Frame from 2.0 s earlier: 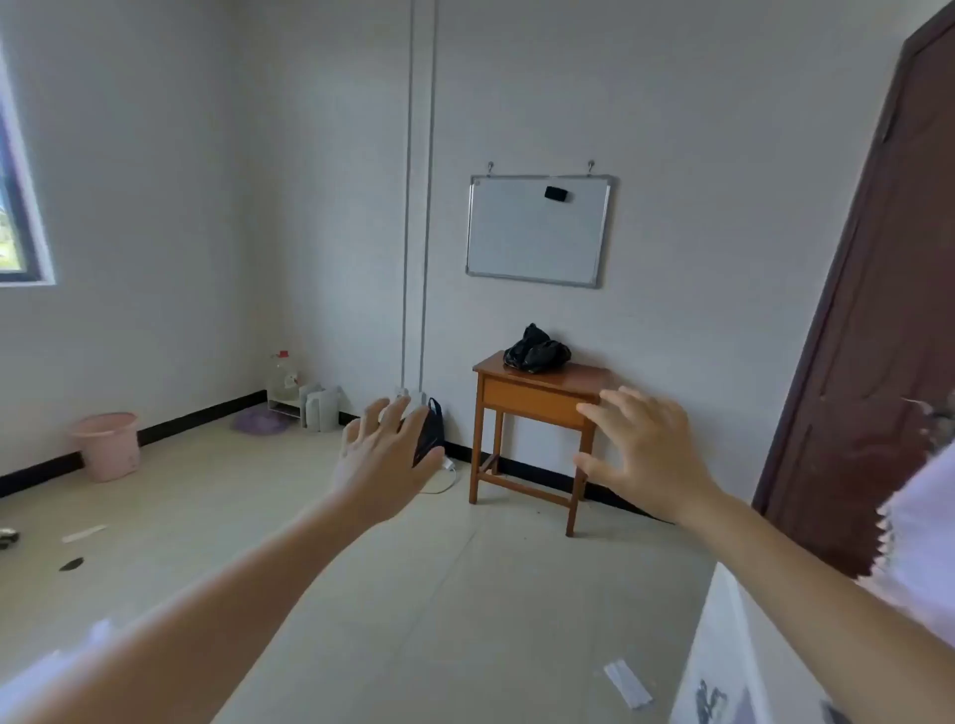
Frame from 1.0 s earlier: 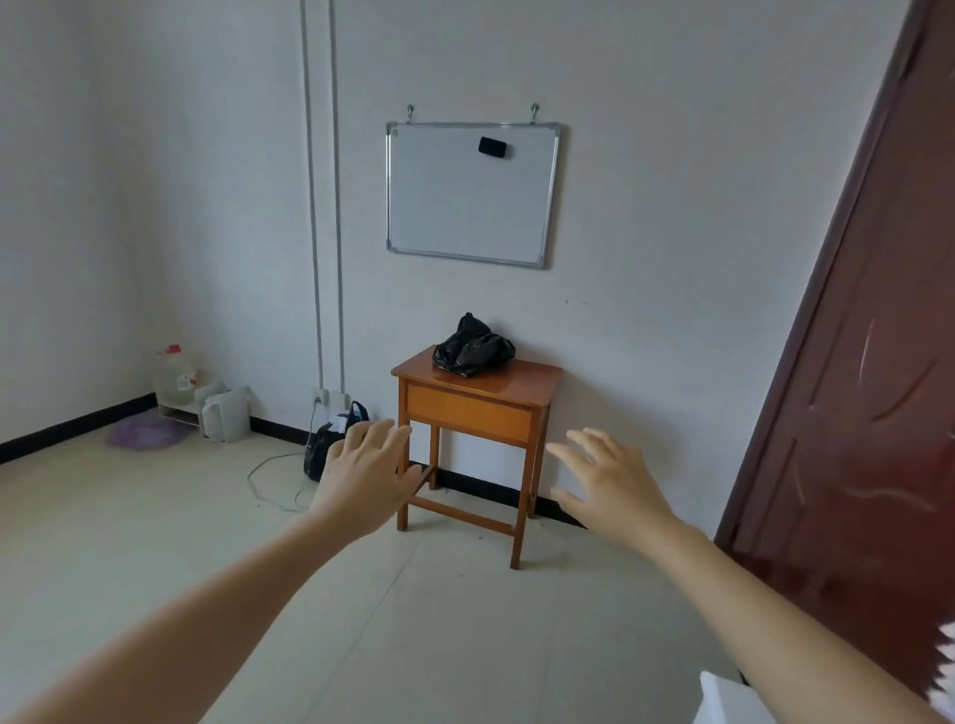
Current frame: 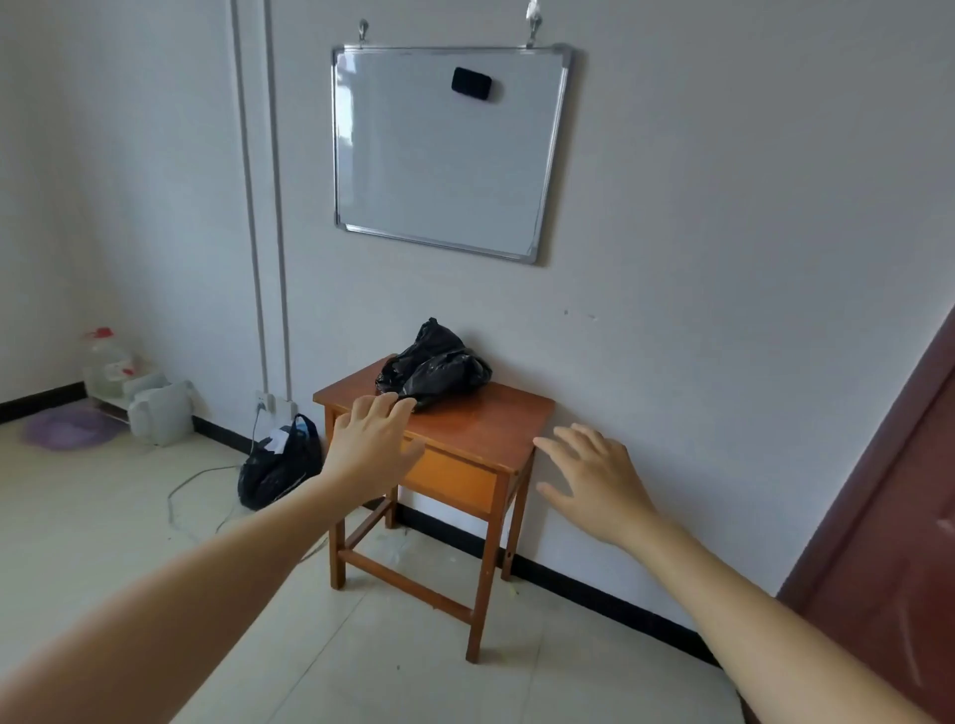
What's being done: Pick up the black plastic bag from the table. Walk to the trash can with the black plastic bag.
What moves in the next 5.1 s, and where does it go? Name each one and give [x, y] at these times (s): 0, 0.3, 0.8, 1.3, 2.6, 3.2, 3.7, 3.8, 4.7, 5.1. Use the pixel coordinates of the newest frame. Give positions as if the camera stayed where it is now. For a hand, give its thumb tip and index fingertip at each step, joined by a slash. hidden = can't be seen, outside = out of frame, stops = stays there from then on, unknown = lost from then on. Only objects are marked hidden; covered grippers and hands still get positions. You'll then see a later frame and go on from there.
black plastic bag: [434, 369] [434, 369] [434, 369] [434, 369] [441, 356] [376, 391] [282, 429] [249, 436] [53, 419] outside
left hand: [420, 432]/[414, 393] [426, 376]/[418, 354] [438, 341]/[428, 326] [413, 349]/[400, 339] [439, 341]/[427, 322] [351, 360]/[339, 358] [248, 387]/[223, 388] [211, 391]/[182, 394] [7, 364]/outside outside
right hand: [536, 475]/[534, 426] [520, 404]/[518, 372] [505, 348]/[501, 329] [458, 353]/[451, 343] [450, 316]/[443, 316] [384, 338]/[380, 338] [291, 353]/[281, 354] [260, 357]/[251, 357] [60, 354]/[54, 360] outside

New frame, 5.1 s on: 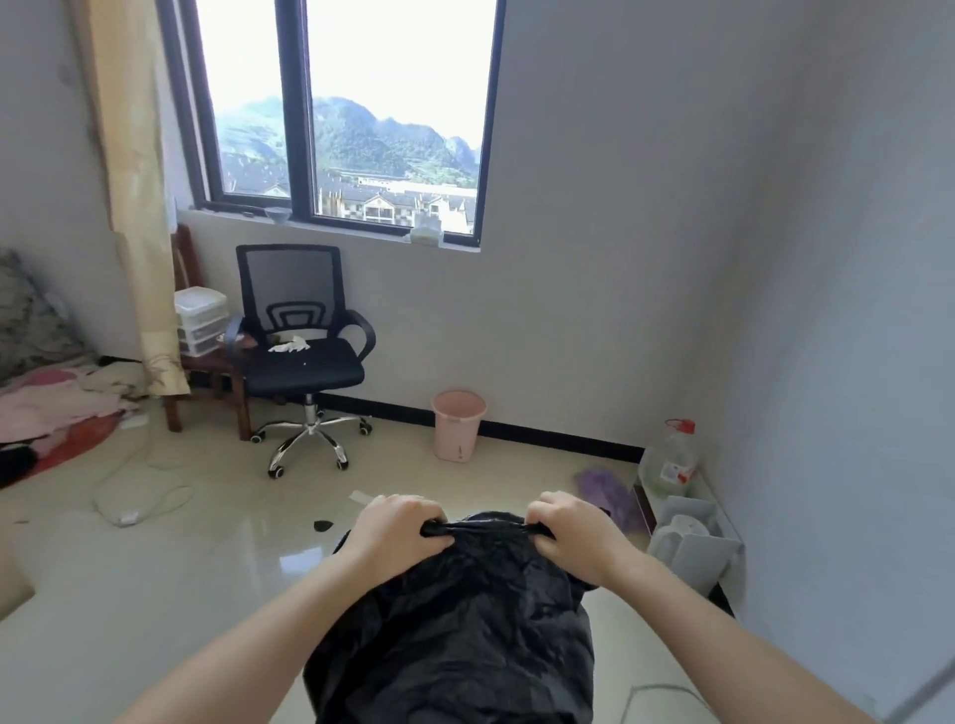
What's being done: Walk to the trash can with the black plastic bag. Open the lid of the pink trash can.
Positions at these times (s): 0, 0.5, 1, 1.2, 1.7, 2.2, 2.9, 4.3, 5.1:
black plastic bag: [460, 627] [548, 476] [507, 409] [499, 372] [491, 350] [468, 357] [449, 377] [455, 430] [455, 430]
left hand: [455, 526]/[448, 515] [539, 413]/[536, 413] [492, 366]/[490, 367] [484, 334]/[482, 334] [481, 315]/[477, 316] [455, 334]/[451, 339] [448, 360]/[443, 363] [436, 413]/[434, 409] [445, 423]/[444, 411]
right hand: [533, 524]/[528, 522] [593, 416]/[590, 419] [534, 364]/[532, 367] [523, 334]/[521, 336] [513, 320]/[510, 322] [482, 336]/[479, 337] [475, 366]/[471, 368] [469, 412]/[466, 405] [469, 437]/[467, 427]

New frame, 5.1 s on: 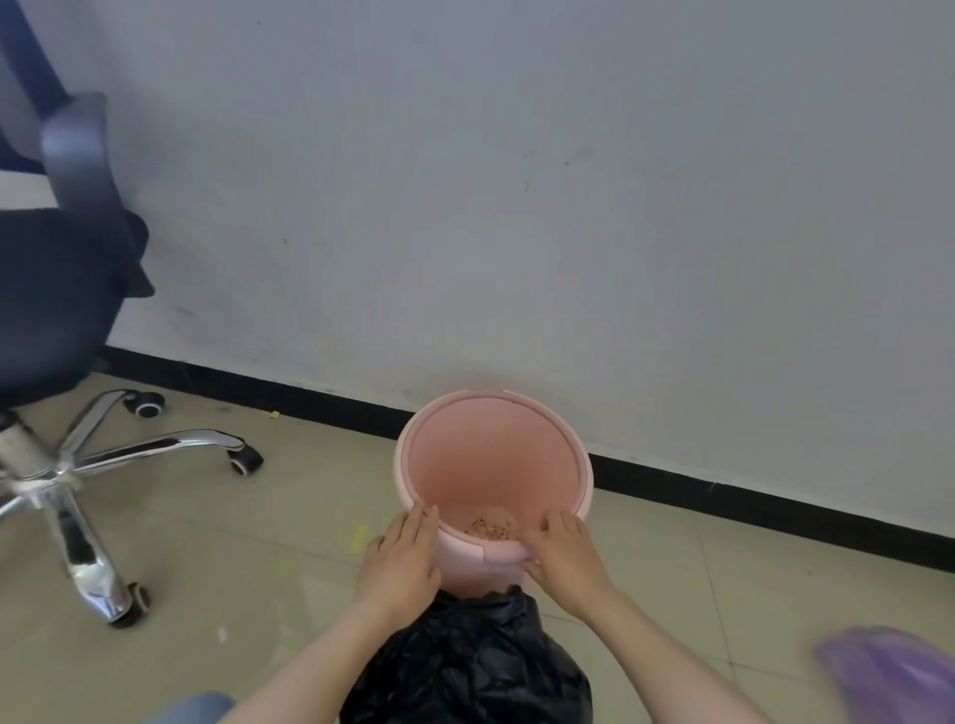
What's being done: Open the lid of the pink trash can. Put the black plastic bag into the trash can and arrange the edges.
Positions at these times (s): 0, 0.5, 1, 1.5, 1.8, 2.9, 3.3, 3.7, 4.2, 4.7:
black plastic bag: [470, 664] [470, 664] [470, 664] [470, 664] [470, 664] [470, 664] [469, 722] outside outside [642, 618]
pink trash can: [491, 485] [494, 484] [488, 490] [491, 498] [492, 493] [493, 493] [502, 504] stops
pink ring lid: [492, 472] [494, 473] [497, 457] [498, 392] [505, 374] [519, 317] stops
left hand: [432, 554]/[431, 494] [449, 594]/[423, 511] [428, 590]/[419, 509] [407, 579]/[418, 507] [407, 577]/[420, 503] [413, 580]/[422, 500] [467, 656]/[447, 586] [520, 676]/[511, 711] [609, 608]/[613, 649] [567, 476]/[593, 482]
right hand: [527, 605]/[517, 560] [518, 552]/[501, 522] [509, 515]/[505, 489] [527, 418]/[517, 382] [574, 363]/[559, 355] [507, 570]/[510, 529] [535, 679]/[563, 647] outside outside [810, 620]/[874, 601]

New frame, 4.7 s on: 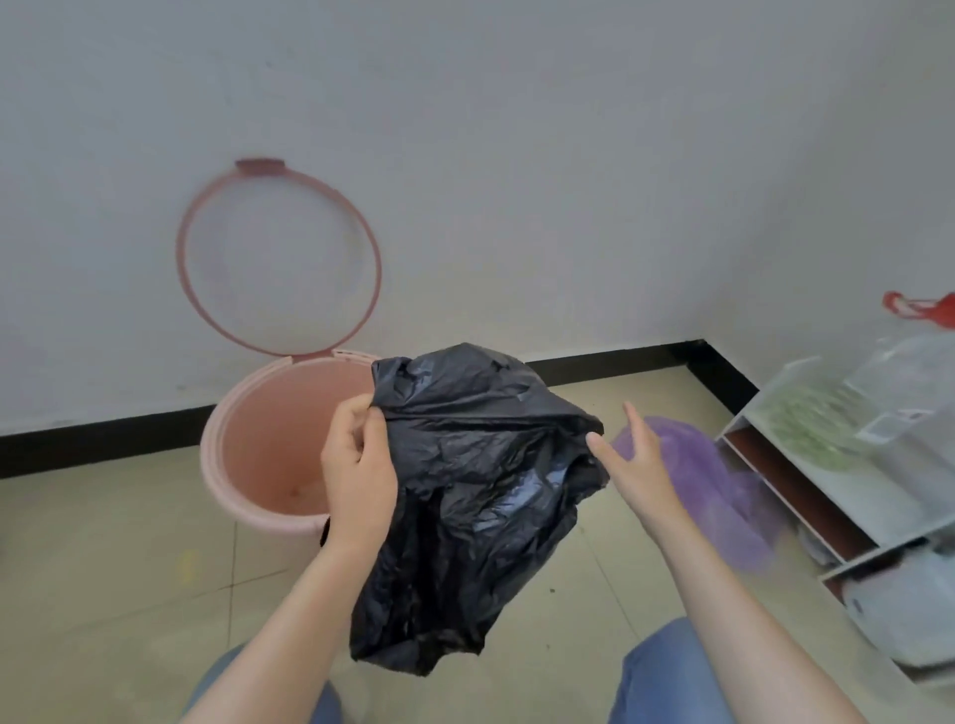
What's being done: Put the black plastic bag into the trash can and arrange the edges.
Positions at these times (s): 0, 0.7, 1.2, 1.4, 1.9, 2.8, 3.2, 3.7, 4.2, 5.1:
black plastic bag: [463, 493] [254, 482] [310, 489] [365, 501] [405, 426] [282, 465] [245, 455] [261, 390] [343, 370] [328, 426]
left hand: [371, 403]/[393, 398] [212, 381]/[145, 352] [275, 423]/[239, 378] [246, 393]/[179, 373] [334, 392]/[305, 395] [280, 418]/[251, 377] [290, 420]/[292, 398] [232, 425]/[240, 403] [282, 440]/[296, 420] [312, 428]/[316, 415]
right hand: [585, 434]/[619, 403] [375, 384]/[399, 355] [382, 443]/[368, 431] [427, 434]/[420, 440] [360, 403]/[369, 344] [401, 439]/[354, 382] [310, 436]/[320, 393] [400, 402]/[388, 408] [482, 331]/[469, 331] [411, 418]/[409, 380]

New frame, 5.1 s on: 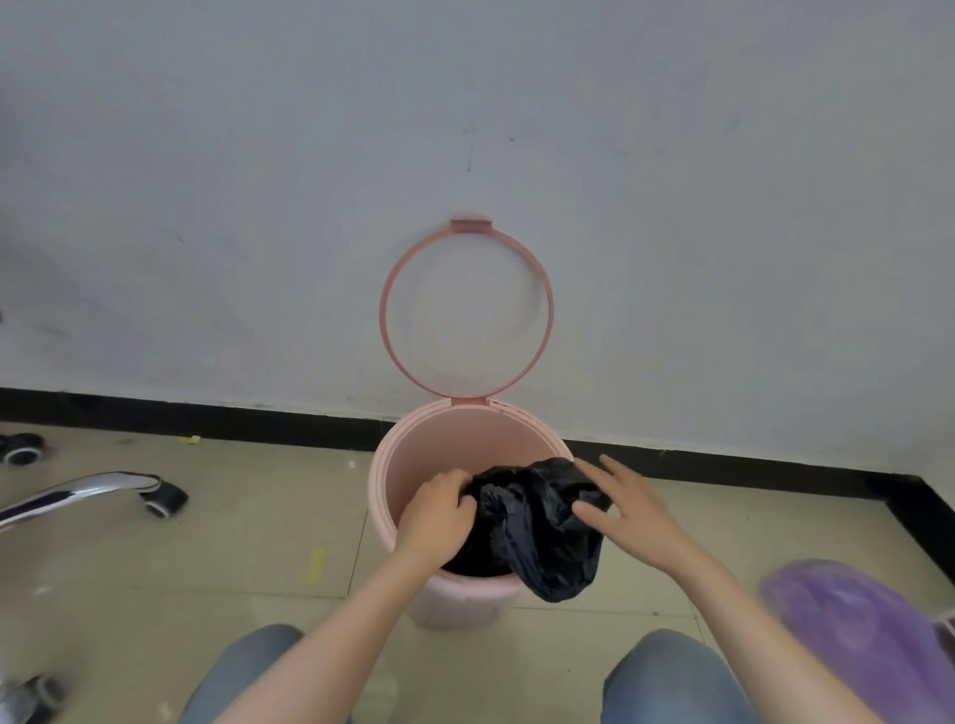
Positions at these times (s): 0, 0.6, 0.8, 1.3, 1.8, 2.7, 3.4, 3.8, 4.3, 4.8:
black plastic bag: [530, 522] [477, 487] [491, 491] [491, 475] [492, 492] [469, 510] [478, 524] [481, 517] [474, 516] [481, 523]
left hand: [472, 486]/[474, 470] [382, 433]/[383, 407] [428, 431]/[409, 398] [359, 541]/[367, 526] [452, 610]/[453, 532] [394, 573]/[423, 554] [388, 606]/[402, 614] [465, 597]/[452, 542] [466, 617]/[457, 531] [469, 619]/[464, 541]
right hand: [572, 503]/[572, 458] [563, 441]/[580, 471] [561, 442]/[579, 470] [627, 429]/[617, 422] [588, 554]/[543, 501] [534, 597]/[534, 523] [613, 610]/[559, 551] [572, 599]/[577, 531] [583, 466]/[607, 450] [606, 474]/[596, 470]

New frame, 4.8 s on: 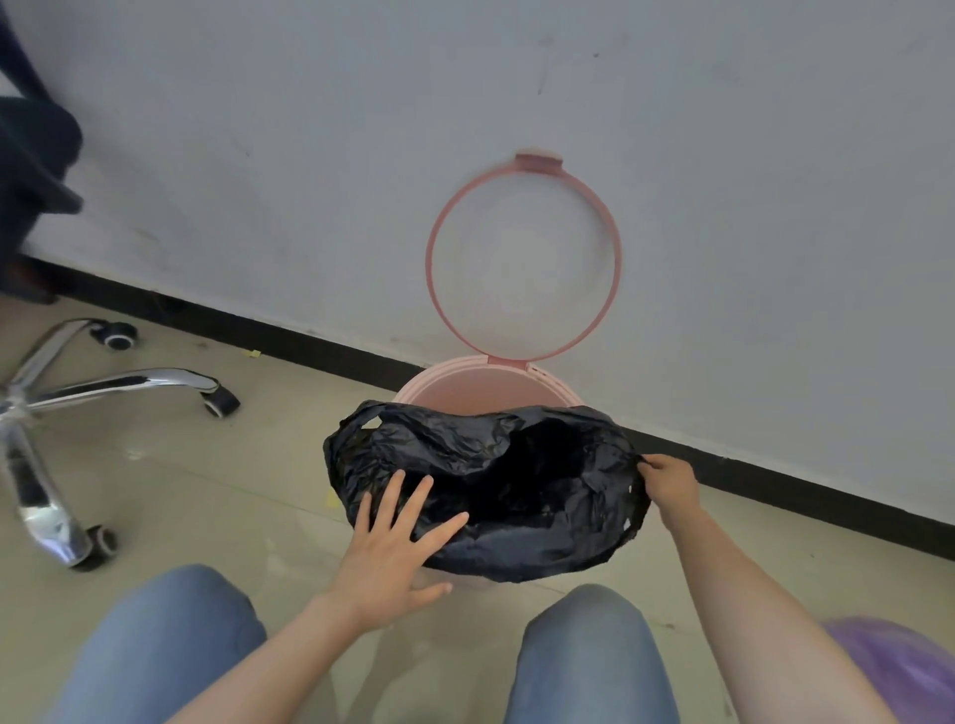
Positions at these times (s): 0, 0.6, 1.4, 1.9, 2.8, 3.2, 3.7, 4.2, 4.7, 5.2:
black plastic bag: [489, 488] [486, 480] [473, 481] [457, 509] [436, 555] [448, 555] [447, 577] [442, 589] stops
pink trash can: [489, 475] [489, 475] [489, 475] [460, 491] [444, 529] [452, 531] [452, 550] [441, 589] stops
left hand: [451, 580]/[463, 502] [455, 579]/[456, 490] [409, 479]/[403, 450] [344, 421]/[354, 441] [352, 498]/[333, 488] [401, 444]/[389, 408] [380, 446]/[381, 432] [388, 445]/[357, 465] [351, 426]/[355, 425] [395, 442]/[386, 482]
right hand: [641, 468]/[631, 462] [594, 491]/[574, 524] [568, 500]/[601, 449] [577, 522]/[599, 465] [554, 568]/[588, 512] [578, 464]/[587, 446] [565, 470]/[563, 476] [552, 484]/[575, 499] [577, 471]/[558, 479] [499, 474]/[512, 455]

